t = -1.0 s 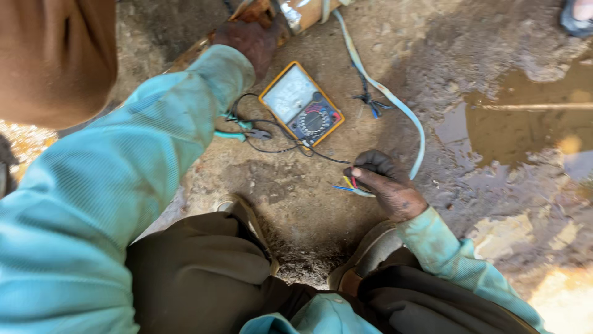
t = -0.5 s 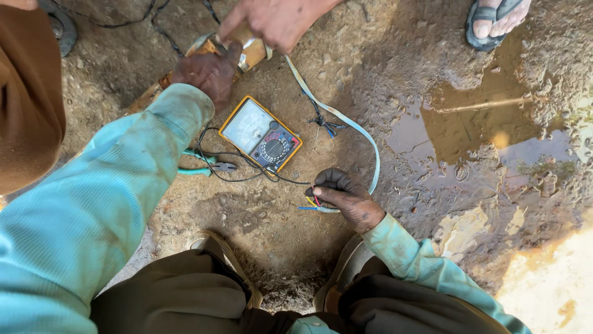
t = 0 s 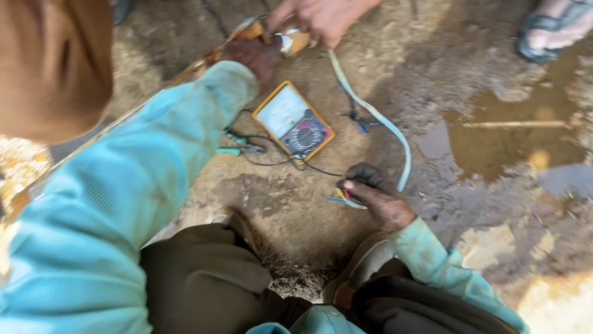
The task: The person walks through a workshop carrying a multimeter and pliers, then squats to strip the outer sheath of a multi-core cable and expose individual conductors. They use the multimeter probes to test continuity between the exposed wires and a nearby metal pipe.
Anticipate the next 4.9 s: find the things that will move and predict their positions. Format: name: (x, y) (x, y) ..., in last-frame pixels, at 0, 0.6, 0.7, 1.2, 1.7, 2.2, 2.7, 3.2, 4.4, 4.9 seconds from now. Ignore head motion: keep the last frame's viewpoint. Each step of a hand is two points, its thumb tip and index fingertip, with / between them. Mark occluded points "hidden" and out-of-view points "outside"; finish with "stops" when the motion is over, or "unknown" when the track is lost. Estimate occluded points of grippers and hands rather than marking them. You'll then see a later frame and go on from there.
yellow analog multimeter: (294, 122) (294, 122) (294, 122) (305, 127) (304, 130) (309, 150) (311, 171) outside outside outside
light blue multi-core cable: (389, 125) (381, 117) (382, 119) (389, 125) stops
black test probe with lead: (346, 177) (349, 176) (350, 175) (360, 201) (331, 199) (342, 199) hidden hidden hidden hidden
left hand: (275, 49)/(282, 22) (251, 76)/(256, 43) (254, 73)/(258, 44) (290, 136)/(306, 116) (299, 126)/(323, 104) (294, 179)/(308, 115) (299, 210)/(299, 141) outside/(323, 282) outside outside
right hand: (348, 184)/(348, 177) (353, 184)/(351, 176) (354, 183)/(352, 174) (359, 207)/(355, 206) (333, 213)/(327, 195) (349, 43)/outside (446, 260)/(445, 221) outside (363, 71)/(367, 38) (274, 178)/(267, 155)

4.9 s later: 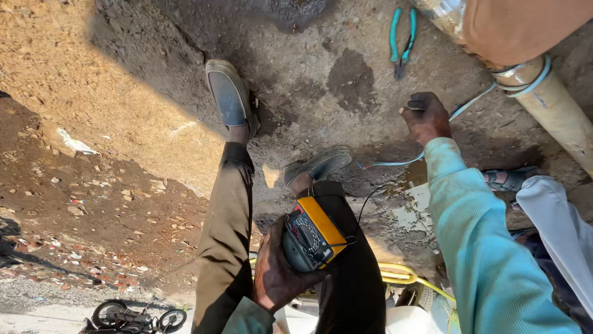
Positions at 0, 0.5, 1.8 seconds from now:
yellow analog multimeter: (312, 237) (294, 249) hidden
teal-handled pliers: (401, 43) (399, 54) outside
left hand: (327, 277)/(283, 214) (299, 248)/(264, 194) unknown
right hand: (392, 101)/(409, 86) (380, 47)/(415, 19) outside/(457, 331)

